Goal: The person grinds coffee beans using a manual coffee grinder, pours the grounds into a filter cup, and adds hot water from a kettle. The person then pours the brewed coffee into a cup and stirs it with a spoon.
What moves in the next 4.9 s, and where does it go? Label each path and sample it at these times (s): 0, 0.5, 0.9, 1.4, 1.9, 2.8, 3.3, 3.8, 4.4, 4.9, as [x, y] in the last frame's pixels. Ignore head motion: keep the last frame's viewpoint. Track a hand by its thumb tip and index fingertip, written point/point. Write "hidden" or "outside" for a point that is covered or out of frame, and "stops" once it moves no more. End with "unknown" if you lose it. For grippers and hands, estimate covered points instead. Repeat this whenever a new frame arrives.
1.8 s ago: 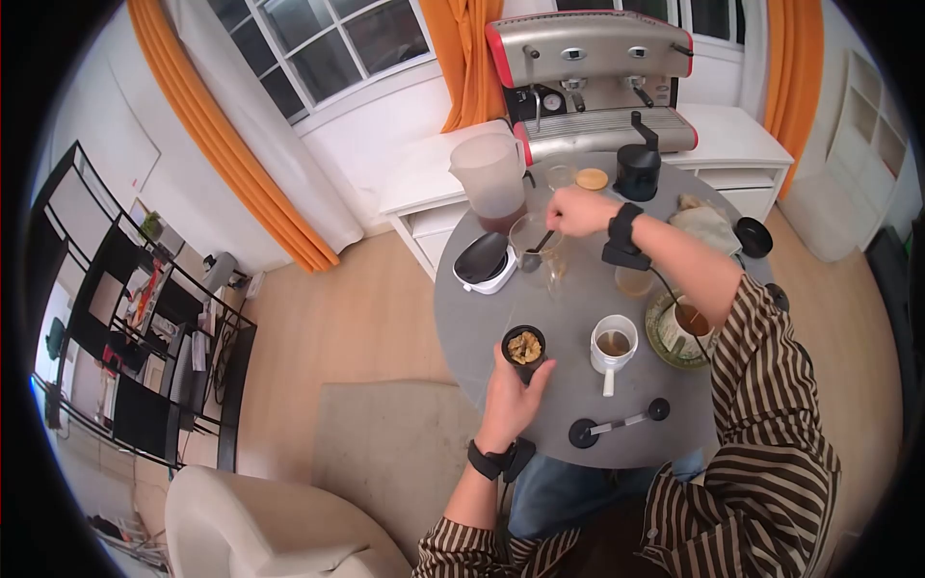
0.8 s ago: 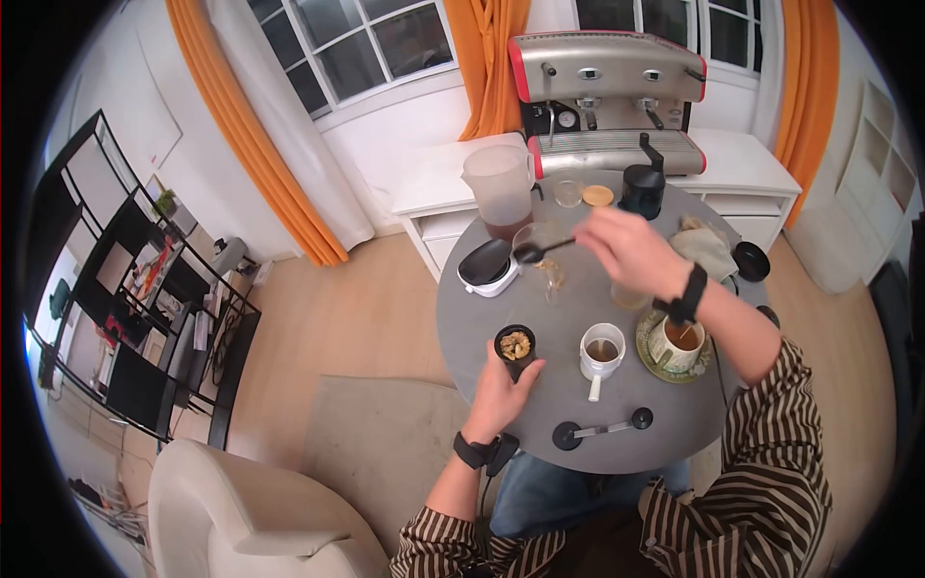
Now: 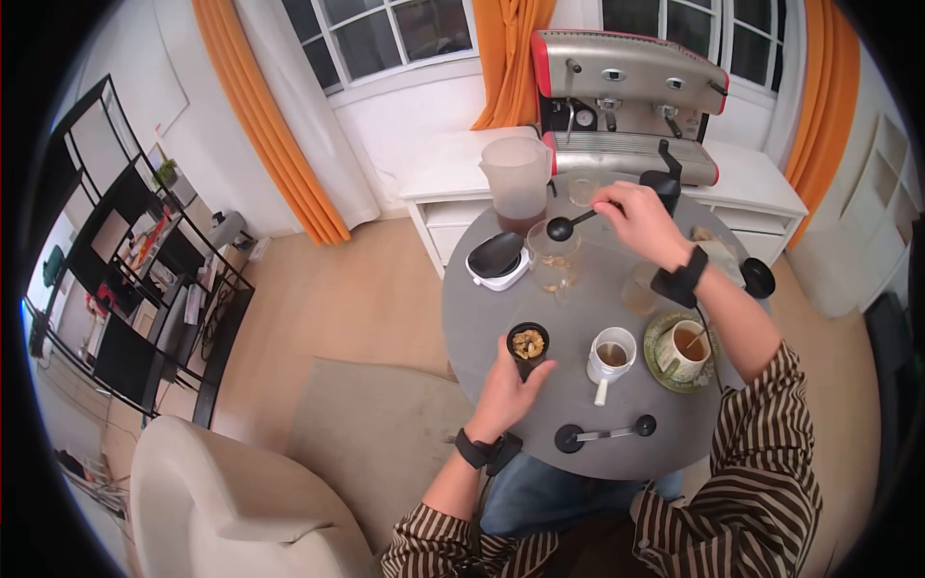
black manual coffee grinder body: [528, 348] [527, 348] [527, 345] [526, 343] [525, 341] [527, 355] [529, 356] [528, 358] [525, 362] [532, 369]
black coffee scoop: [568, 224] [543, 326] [561, 246] [553, 257] stops
grinder lid with crank handle: [604, 433] [604, 433] [604, 433] [604, 433] [583, 438] [534, 346] [535, 350] [566, 374] [575, 379] [556, 397]
right hand: [601, 208]/[599, 206] [606, 333]/[591, 325] [581, 227]/[582, 224] [604, 403]/[602, 387] [601, 445]/[569, 430] [553, 352]/[523, 330] [549, 351]/[523, 327] [566, 363]/[528, 327] [551, 344]/[532, 332] [536, 350]/[534, 341]

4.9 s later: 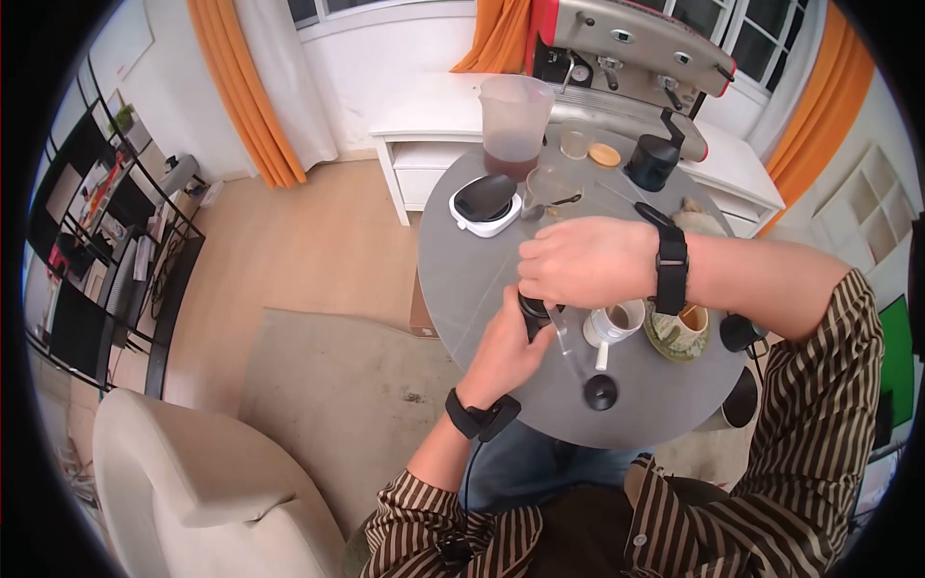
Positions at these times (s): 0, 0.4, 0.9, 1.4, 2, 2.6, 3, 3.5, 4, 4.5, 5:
black manual coffee grinder body: [535, 319] [532, 314] [538, 312] [537, 314] [534, 314] [531, 319] [539, 339] [536, 349] stops
grinder lid with crank handle: [568, 350] [481, 289] [531, 284] [515, 255] [548, 286] [568, 330] [532, 356] [505, 378] [496, 295] [489, 305] [550, 287]
left hand: [555, 323]/[536, 290] [558, 322]/[532, 295] [558, 329]/[536, 275] [556, 332]/[540, 293] [556, 333]/[543, 295] [555, 333]/[538, 301] [560, 356]/[532, 326] [557, 350]/[534, 319] [559, 356]/[537, 306] stops
right hand: [551, 297]/[549, 287] [546, 306]/[573, 294] [484, 262]/[435, 233] [534, 286]/[498, 262] [556, 287]/[577, 265] [629, 389]/[605, 354] [504, 440]/[491, 435] [563, 337]/[536, 336] [554, 339]/[559, 321] [571, 327]/[545, 330] [553, 343]/[556, 316]

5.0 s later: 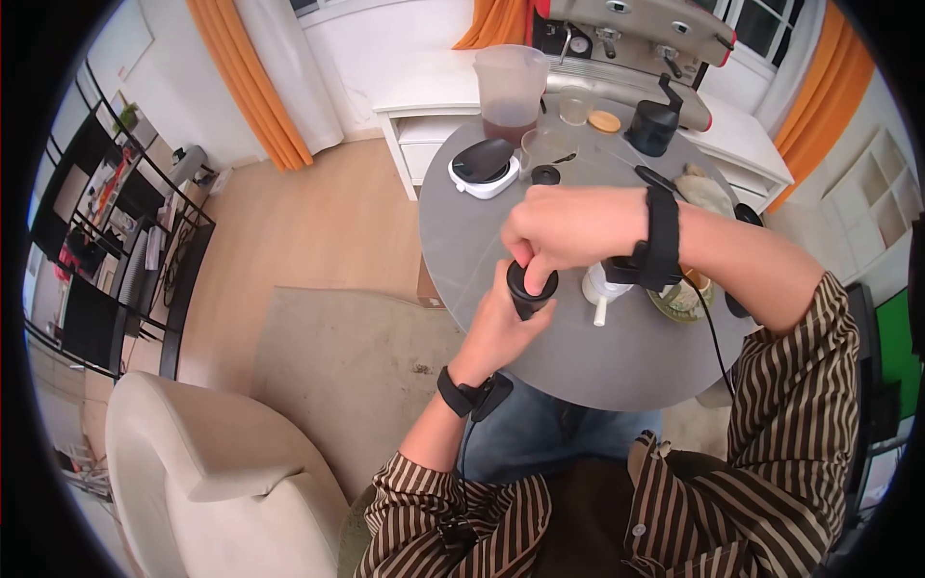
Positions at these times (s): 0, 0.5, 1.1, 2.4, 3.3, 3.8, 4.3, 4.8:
grinder lid with crank handle: [538, 231] [535, 270] [584, 307] [472, 275] [489, 236] [534, 267] [579, 323] [563, 309]
right hand: [540, 284]/[544, 258] [536, 283]/[545, 250] [513, 276]/[568, 273] [538, 271]/[537, 259] [541, 269]/[514, 261] [540, 272]/[541, 234] [522, 284]/[550, 273] [618, 400]/[617, 368]

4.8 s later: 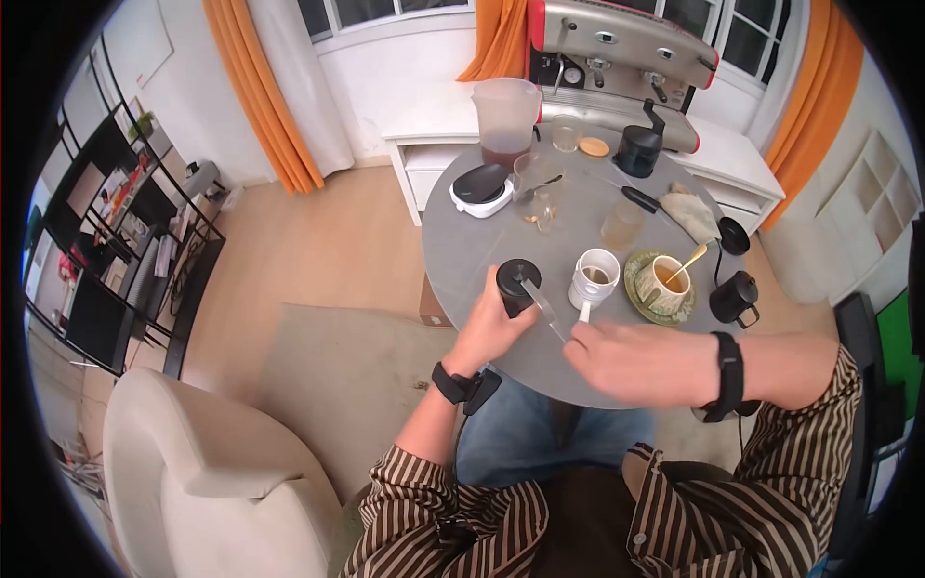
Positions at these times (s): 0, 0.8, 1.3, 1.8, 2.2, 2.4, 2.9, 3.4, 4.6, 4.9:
grinder lid with crank handle: [542, 303] [495, 255] [549, 272] [527, 284] [514, 282] [516, 305] [529, 277] [539, 253] [521, 248] [542, 270]
right hand: [595, 386]/[591, 355] [453, 224]/[457, 215] [601, 268]/[602, 257] [580, 338]/[541, 280] [550, 368]/[530, 290] [515, 393]/[509, 324] [418, 297]/[404, 290] [574, 235]/[561, 225] [530, 239]/[526, 218] [578, 283]/[572, 250]

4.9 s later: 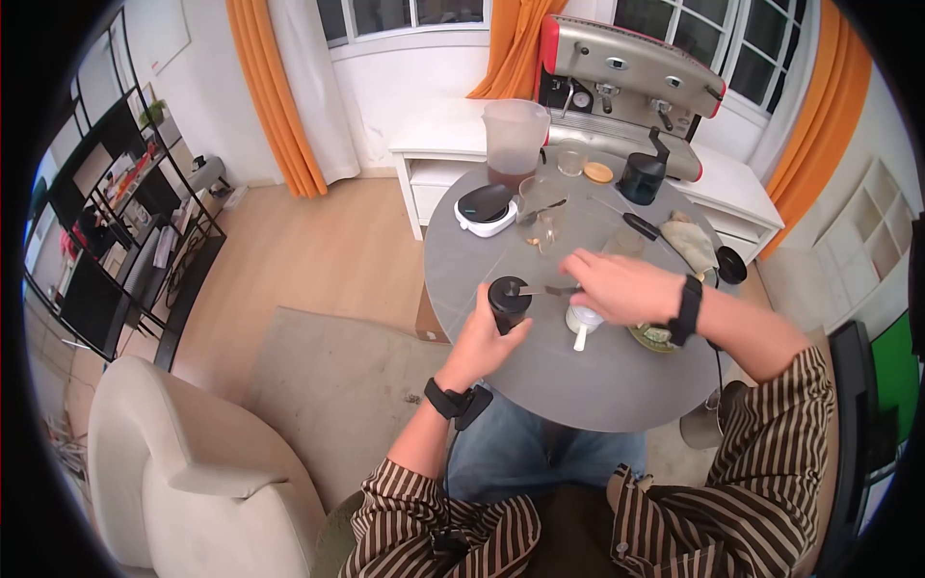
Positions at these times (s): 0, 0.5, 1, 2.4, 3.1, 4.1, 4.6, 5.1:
black manual coffee grinder body: [507, 308] [509, 303] [509, 310] [507, 307] [506, 309] [505, 309] [505, 303] [551, 322]
grinder lid with crank handle: [542, 289] [500, 305] [522, 270] [539, 307] [503, 268] [488, 271] [484, 251] [522, 262]
clear grinder grounds cup: hidden hidden hidden hidden hidden hidden [529, 347] [562, 367]
left hand: [529, 321]/[507, 290] [514, 327]/[490, 285] [530, 323]/[505, 296] [532, 326]/[512, 295] [528, 325]/[507, 296] [525, 326]/[511, 297] [531, 317]/[523, 293] [582, 341]/[571, 309]
right hand: [576, 303]/[571, 271] [474, 378]/[451, 368] [529, 237]/[530, 226] [592, 352]/[596, 327] [481, 227]/[501, 222] [455, 240]/[467, 224] [560, 373]/[565, 294] [528, 378]/[540, 333]

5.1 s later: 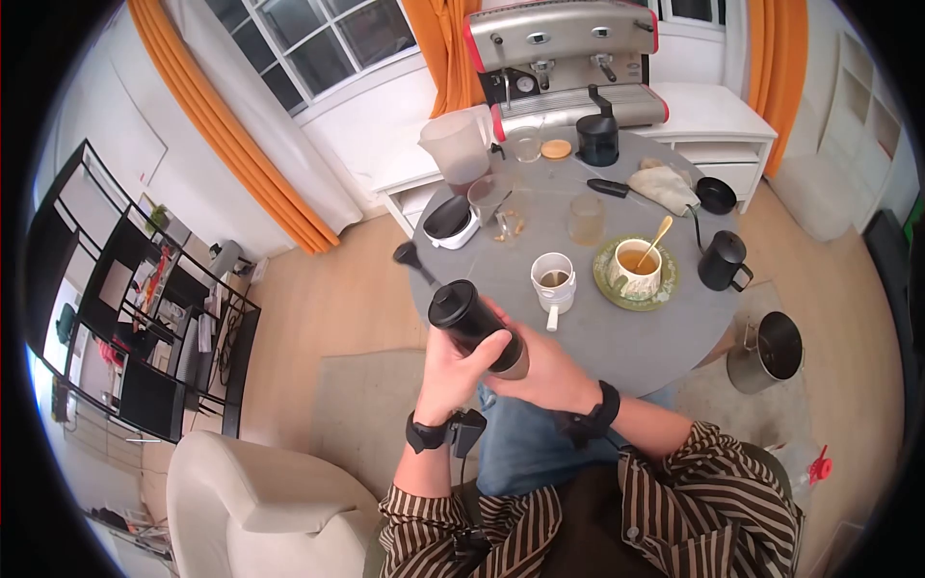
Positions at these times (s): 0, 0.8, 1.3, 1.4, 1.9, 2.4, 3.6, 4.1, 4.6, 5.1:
black manual coffee grinder body: [474, 325] [520, 308] [525, 299] [521, 300] [480, 302] [466, 293] [507, 241] stops
grinder lid with crank handle: [429, 279] [475, 262] [475, 260] [474, 259] [432, 264] [437, 257] [457, 241] stops
clear grinder grounds cup: [510, 364] [536, 361] [541, 355] [541, 356] [556, 353] [595, 363] [525, 299] [527, 271] [544, 263] [542, 269]
left hand: [510, 337]/[496, 308] [534, 336]/[526, 304] [542, 327]/[527, 294] [536, 327]/[523, 295] [508, 315]/[484, 288] [485, 295]/[465, 275] [551, 318]/[510, 279] [541, 291]/[517, 256] [551, 283]/[534, 244] [551, 285]/[534, 247]
right hand: [484, 380]/[494, 334] [539, 388]/[516, 333] [519, 380]/[522, 318] [544, 376]/[524, 331] [536, 375]/[552, 326] [573, 386]/[589, 337] [603, 293]/[610, 245] [681, 246]/[688, 229] [740, 265]/[753, 255] [741, 266]/[735, 278]

